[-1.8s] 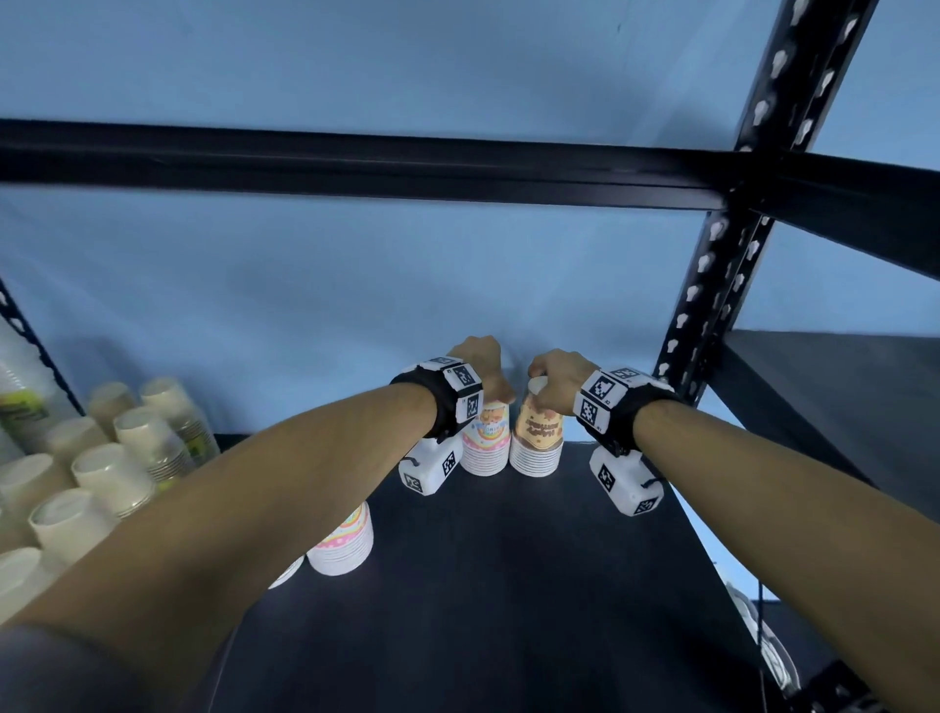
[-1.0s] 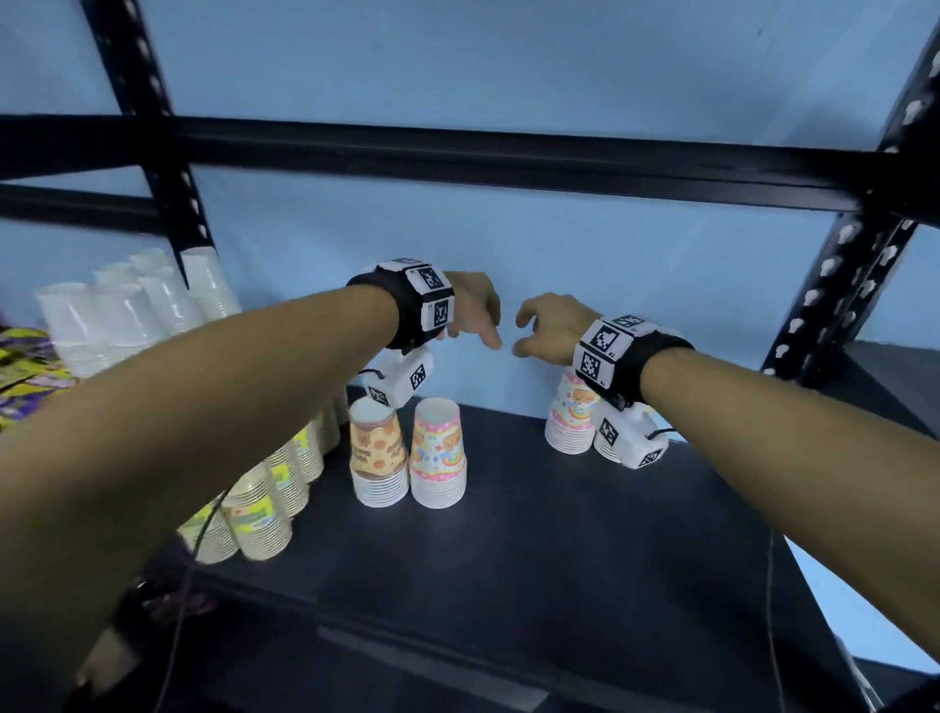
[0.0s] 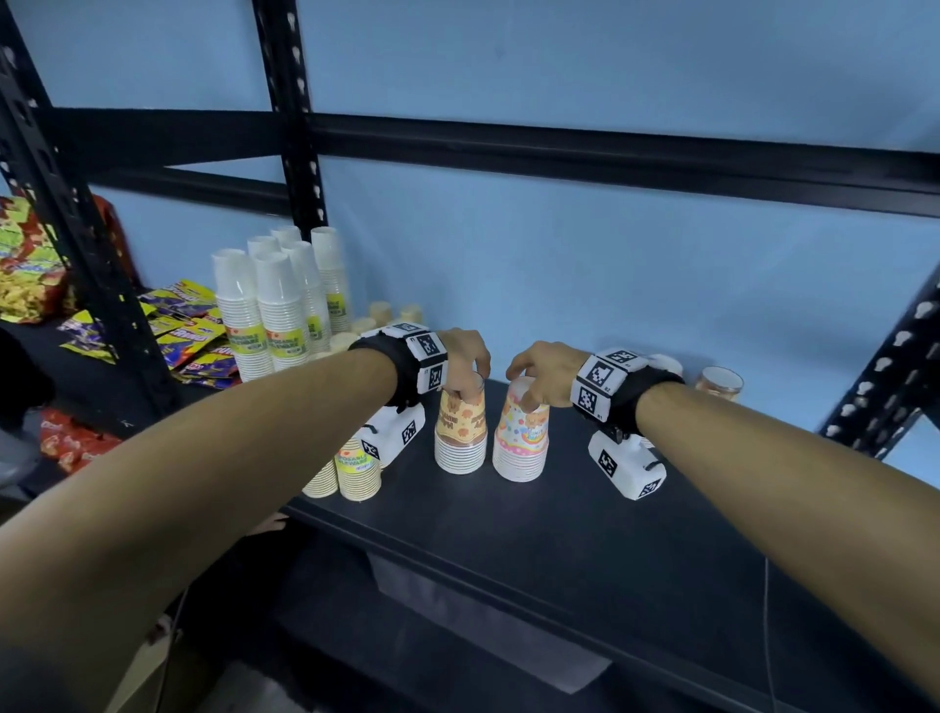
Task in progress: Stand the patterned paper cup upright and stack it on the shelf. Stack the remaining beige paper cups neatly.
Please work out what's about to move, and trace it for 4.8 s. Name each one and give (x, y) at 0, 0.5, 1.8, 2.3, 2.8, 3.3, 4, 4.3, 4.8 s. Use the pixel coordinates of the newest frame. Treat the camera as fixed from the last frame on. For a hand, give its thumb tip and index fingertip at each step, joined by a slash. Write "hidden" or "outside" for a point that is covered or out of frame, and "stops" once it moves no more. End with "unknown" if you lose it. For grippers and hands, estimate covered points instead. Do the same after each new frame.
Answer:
brown patterned paper cup stack: (461, 431) (525, 412) (642, 438) (635, 457) stops
pink patterned paper cup stack: (521, 435) (603, 425) (702, 453) (694, 475) stops
beige paper cup stack: (320, 479) (320, 479) (320, 479) (320, 479) (320, 479) (289, 457) (297, 460) (365, 422) (463, 339)
beige paper cup stack: (357, 468) (357, 468) (357, 468) (357, 468) (357, 468) (337, 458) (341, 458) (411, 420) (491, 340)
left hand: (476, 391)/(486, 373) (542, 366)/(562, 352) (651, 408)/(685, 398) (565, 346)/(585, 318) (339, 340)/(354, 324) (306, 399)/(319, 378) (329, 398)/(344, 385) (403, 368)/(416, 357) (495, 320)/(502, 311)
right hand: (525, 405)/(510, 376) (610, 390)/(606, 363) (716, 412)/(712, 395) (604, 344)/(608, 321) (374, 351)/(378, 333) (325, 408)/(335, 384) (369, 399)/(371, 383) (450, 372)/(451, 360) (545, 337)/(548, 323)

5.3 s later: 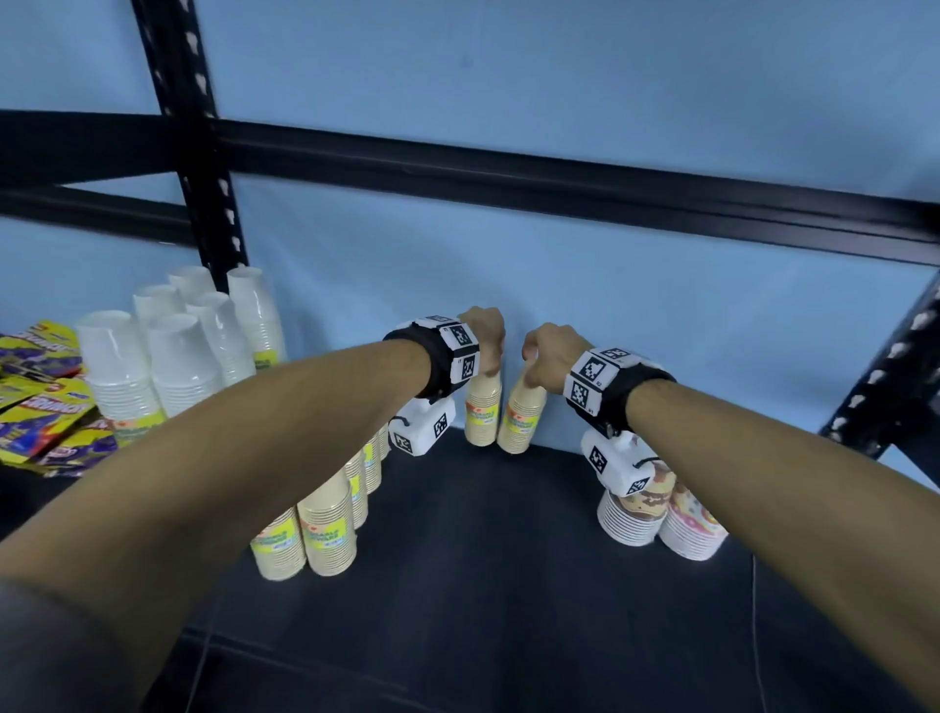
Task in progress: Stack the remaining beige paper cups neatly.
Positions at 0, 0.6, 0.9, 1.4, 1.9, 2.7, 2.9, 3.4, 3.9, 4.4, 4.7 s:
beige paper cup stack: (482, 407) (476, 399) (465, 421) stops
beige paper cup stack: (521, 413) (510, 405) (502, 413) stops
beige paper cup stack: (278, 544) (278, 544) (278, 544) (278, 544) (278, 544) (269, 548) (311, 543) (418, 476) (471, 442) (473, 429) (475, 429)
beige paper cup stack: (327, 526) (327, 526) (327, 526) (327, 526) (327, 526) (332, 543) (373, 539) (500, 488) (555, 449) (546, 421) (546, 419)
left hand: (488, 364)/(490, 352) (488, 362)/(490, 352) (486, 351)/(480, 330) (373, 350)/(370, 335) (268, 440)/(282, 415) (276, 481)/(294, 457) (319, 470)/(337, 449) (420, 415)/(434, 406) (482, 387)/(490, 382) stops
right hand: (532, 381)/(527, 362) (521, 370)/(519, 361) (522, 360)/(518, 343) (405, 360)/(406, 337) (301, 455)/(303, 436) (333, 478)/(330, 451) (378, 471)/(373, 445) (501, 412)/(506, 401) (557, 407)/(561, 392) (567, 383)/(566, 365) (563, 381)/(561, 365)

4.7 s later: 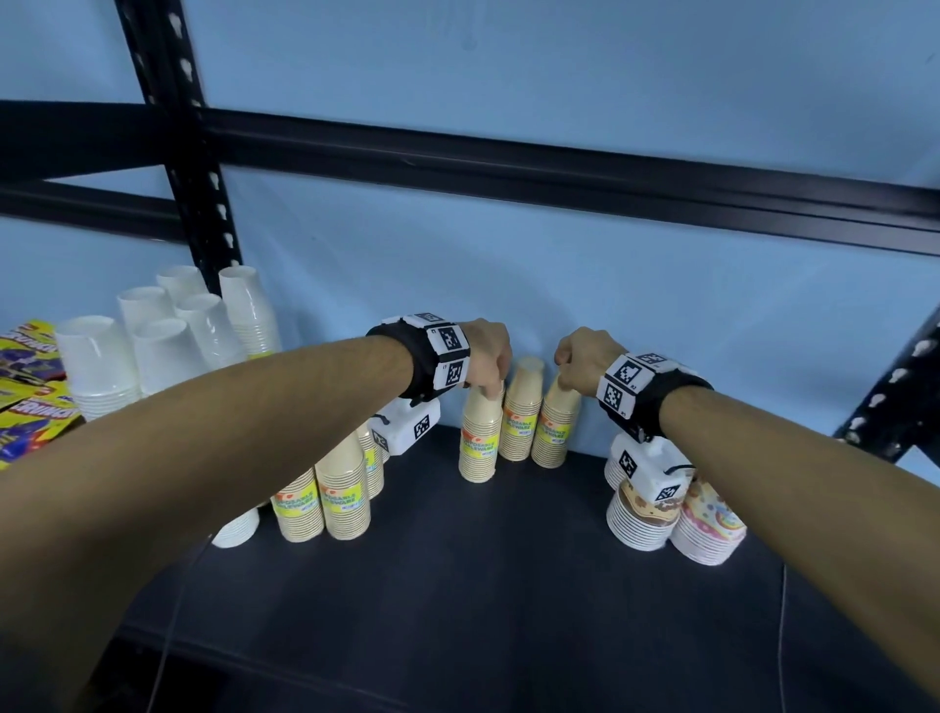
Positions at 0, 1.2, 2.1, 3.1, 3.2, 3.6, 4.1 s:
beige paper cup stack: (555, 423) hidden (562, 385) stops
beige paper cup stack: (298, 506) (298, 506) (283, 501) (460, 464) (479, 465) (521, 446) (518, 447)
beige paper cup stack: (345, 490) (345, 490) (336, 493) (513, 474) (534, 475) (567, 458) (559, 453)
left hand: (492, 395)/(497, 382) (298, 403)/(302, 378) (288, 446)/(300, 421) (473, 399)/(481, 393) (491, 399)/(501, 396) (540, 390)/(544, 386) (539, 395)/(538, 390)
right hand: (571, 382)/(568, 365) (325, 421)/(327, 397) (325, 452)/(319, 424) (520, 418)/(523, 402) (540, 418)/(544, 405) (579, 415)/(582, 403) (571, 409)/(572, 399)

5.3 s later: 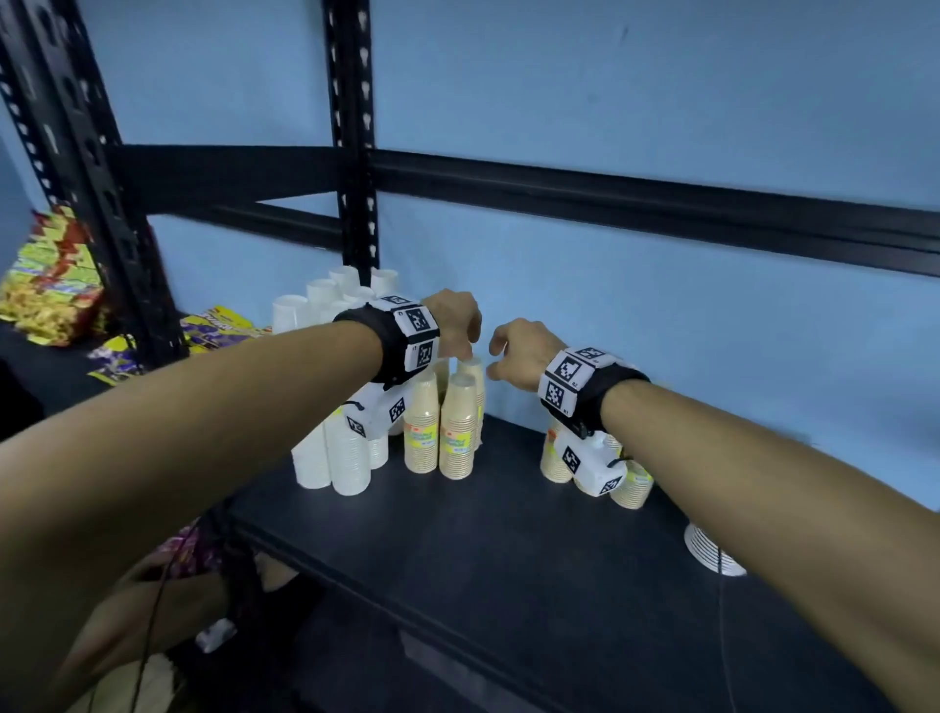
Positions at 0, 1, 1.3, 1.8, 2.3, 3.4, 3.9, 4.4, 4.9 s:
beige paper cup stack: (421, 425) (409, 430) (407, 435) (432, 454) (519, 465) (544, 477) stops
beige paper cup stack: (457, 426) (449, 435) (449, 437) (479, 465) (568, 483) (583, 488) stops
left hand: (469, 351)/(472, 336) (422, 392)/(437, 377) (426, 392)/(441, 374) (462, 402)/(472, 387) (547, 413)/(557, 398) (564, 384)/(570, 361) (472, 353)/(471, 338) (444, 372)/(442, 357) (443, 362)/(441, 361)
right hand: (490, 370)/(493, 349) (455, 396)/(453, 377) (458, 403)/(456, 382) (494, 419)/(497, 396) (586, 435)/(589, 416) (594, 397)/(598, 380) (496, 369)/(503, 331) (460, 380)/(465, 360) (472, 376)/(470, 367)

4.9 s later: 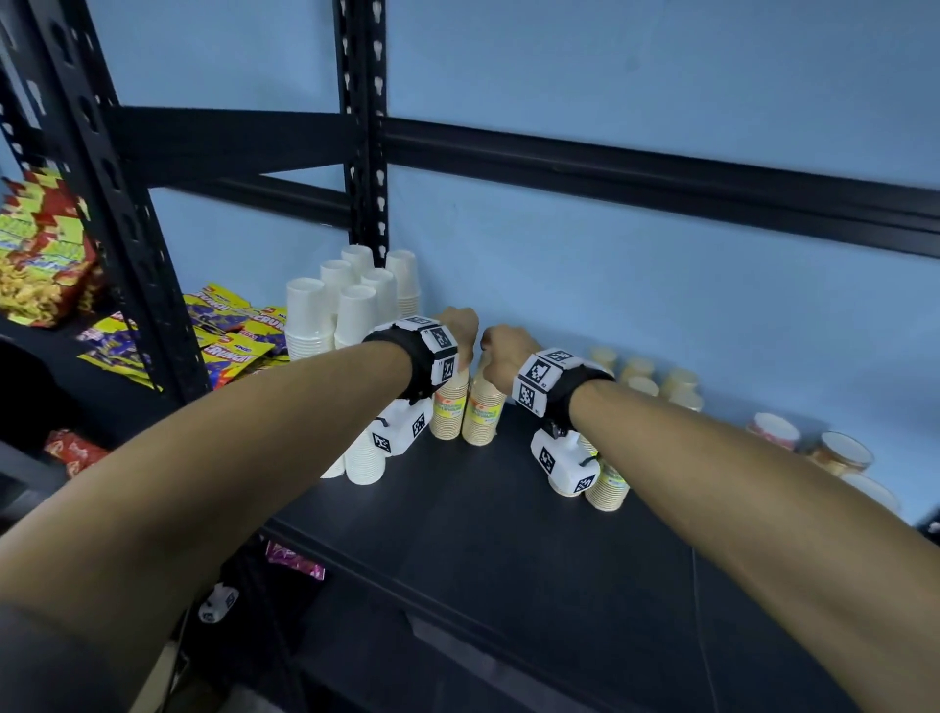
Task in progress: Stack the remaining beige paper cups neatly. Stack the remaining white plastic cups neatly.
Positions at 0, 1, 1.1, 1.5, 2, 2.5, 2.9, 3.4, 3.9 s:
beige paper cup stack: (448, 404) (574, 483) (589, 486) (613, 495) stops
beige paper cup stack: (483, 407) (652, 499) (662, 496) (670, 486) stops
white plastic cup stack: (314, 368) (314, 368) (314, 368) (314, 368) (314, 368) (314, 368) (314, 368) (272, 425) (265, 419)
white plastic cup stack: (360, 382) (360, 382) (360, 382) (360, 382) (360, 382) (360, 382) (360, 382) (323, 434) (318, 422)
left hand: (460, 347)/(460, 347) (592, 428)/(600, 417) (607, 437)/(614, 422) (636, 452)/(638, 435) (643, 455)/(646, 436) (616, 380)/(610, 358) (470, 288)/(464, 265) (324, 286)/(322, 247) (317, 309)/(320, 271)
right hand: (492, 363)/(488, 353) (669, 439)/(664, 422) (685, 444)/(680, 426) (697, 432)/(693, 418) (681, 424)/(686, 419) (637, 350)/(652, 345) (504, 286)/(516, 282) (341, 295)/(359, 265) (336, 323)/(349, 293)

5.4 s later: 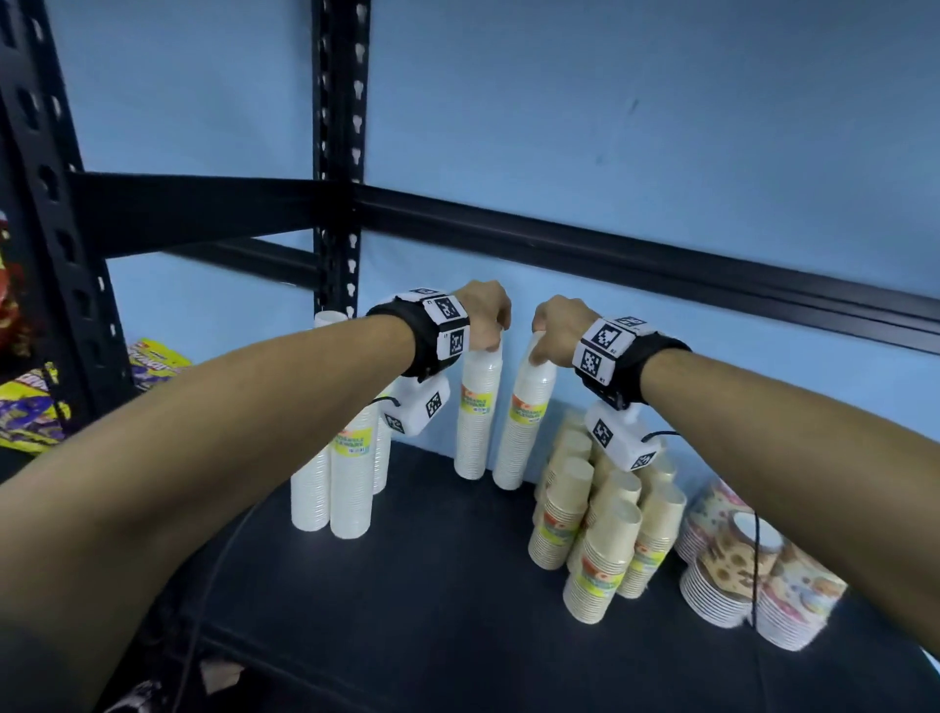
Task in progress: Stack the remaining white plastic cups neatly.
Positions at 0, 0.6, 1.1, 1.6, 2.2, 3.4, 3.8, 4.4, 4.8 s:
white plastic cup stack: (476, 407) (484, 400) (455, 480) (455, 480) (455, 480) (455, 480) hidden hidden hidden
white plastic cup stack: (524, 415) (518, 411) (500, 476) (500, 476) (500, 476) (500, 476) hidden hidden hidden
white plastic cup stack: (310, 463) (310, 463) (310, 463) (310, 463) (287, 459) (437, 440) (484, 430) stops
white plastic cup stack: (352, 459) (352, 459) (352, 459) (352, 459) (352, 447) (498, 436) (521, 434) stops
left hand: (491, 340)/(503, 329) (509, 338)/(515, 321) (483, 305)/(483, 286) (349, 304)/(350, 294) (323, 359)/(325, 331) (462, 357)/(472, 346) (498, 355)/(512, 347) (500, 357)/(513, 343) (499, 347)/(507, 327)
right hand: (533, 360)/(536, 337) (528, 352)/(533, 330) (498, 330)/(503, 306) (372, 320)/(387, 308) (334, 368)/(349, 333) (501, 360)/(524, 349) (522, 368)/(537, 349) (521, 364)/(535, 346) (522, 346)/(535, 332)

